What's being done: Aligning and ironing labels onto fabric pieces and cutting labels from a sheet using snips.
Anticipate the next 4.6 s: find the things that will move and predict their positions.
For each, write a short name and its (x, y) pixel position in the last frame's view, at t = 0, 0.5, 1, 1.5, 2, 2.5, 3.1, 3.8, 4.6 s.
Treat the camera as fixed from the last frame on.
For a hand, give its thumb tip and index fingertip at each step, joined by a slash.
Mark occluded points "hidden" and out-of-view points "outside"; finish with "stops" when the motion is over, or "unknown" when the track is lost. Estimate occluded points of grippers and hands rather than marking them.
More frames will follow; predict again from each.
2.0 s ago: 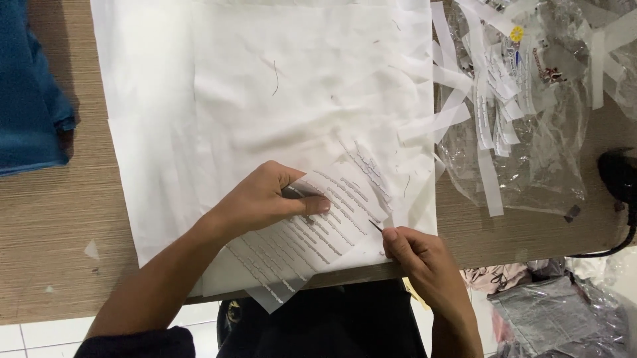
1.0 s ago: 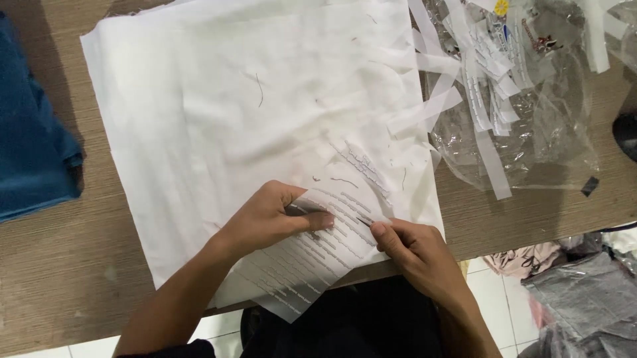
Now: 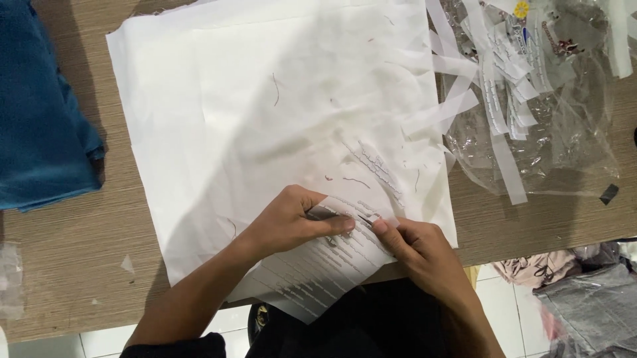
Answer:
translucent printed label sheet: (320, 259) (328, 264) (322, 265) (324, 272) (324, 275) (310, 276) (303, 249) (319, 233) (314, 234)
small dark thread snips: (370, 223) (361, 222) (360, 217) (349, 214) (346, 215) (396, 194) (412, 211) (414, 197) (390, 217)
narrow translucent label strip: hidden hidden hidden hidden (352, 199) (361, 170) stops
left hand: (354, 226)/(346, 236) (355, 232)/(352, 237) (353, 225)/(319, 232) (353, 230)/(332, 242) (352, 232)/(341, 243) (342, 247)/(340, 250) (328, 205)/(335, 206) (329, 211)/(335, 208) (324, 202)/(328, 201)
right hand: (377, 224)/(399, 254) (368, 223)/(397, 248) (367, 219)/(388, 247) (355, 214)/(366, 244) (351, 215)/(362, 246) (358, 207)/(390, 171) (383, 203)/(379, 207) (426, 198)/(410, 229) (398, 214)/(398, 247)

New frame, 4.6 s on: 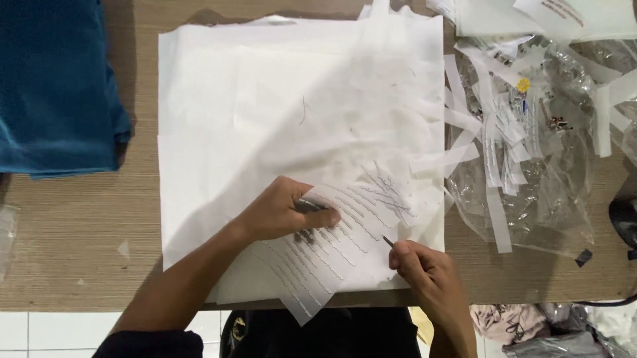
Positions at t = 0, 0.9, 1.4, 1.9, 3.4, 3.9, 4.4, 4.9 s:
translucent printed label sheet: (320, 249) (321, 250) (320, 250) (323, 252) (322, 257) (319, 260) stops
small dark thread snips: (391, 245) (389, 247) (387, 245) (385, 241) (373, 238) (364, 236) stops
left hand: (336, 220)/(338, 220) (337, 234)/(338, 232) (337, 234)/(338, 232) (339, 236)/(338, 236) (347, 240)/(349, 238) (349, 237)/(351, 233) (349, 241)/(350, 238) (348, 234)/(347, 235)
right hand: (400, 243)/(394, 275) (395, 247)/(407, 280) (394, 246)/(412, 279) (391, 244)/(412, 275) (379, 241)/(401, 274) (370, 239)/(387, 270) stops

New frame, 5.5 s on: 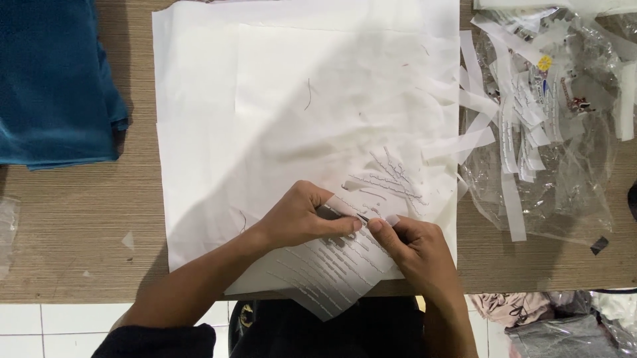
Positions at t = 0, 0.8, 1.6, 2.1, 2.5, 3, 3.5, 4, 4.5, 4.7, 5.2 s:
translucent printed label sheet: (330, 259) (331, 270) (330, 265) (329, 268) (323, 267) (347, 252) (351, 244) (348, 244) stops
small dark thread snips: (365, 220) (358, 220) (367, 209) (362, 209) (373, 211) (415, 228) (416, 246) (404, 243) (403, 243) (397, 243) (394, 243)
narrow translucent label strip: hidden hidden hidden (370, 204) (360, 193) (364, 189) stops
left hand: (359, 228)/(358, 229) (359, 232)/(358, 237) (356, 216)/(348, 227) (360, 225)/(343, 237) (357, 217)/(345, 230) (360, 234)/(360, 236) (354, 224)/(355, 221) (354, 228)/(359, 221) (355, 228)/(358, 224) (355, 231)/(354, 231) (356, 232)/(348, 237)
right hand: (372, 221)/(401, 253) (365, 223)/(395, 251) (373, 213)/(400, 246) (368, 212)/(394, 244) (375, 216)/(395, 246) (393, 228)/(392, 236) (422, 249)/(430, 279) (410, 247)/(431, 277) (408, 248)/(429, 276) (403, 248)/(422, 275) (400, 249)/(419, 274)

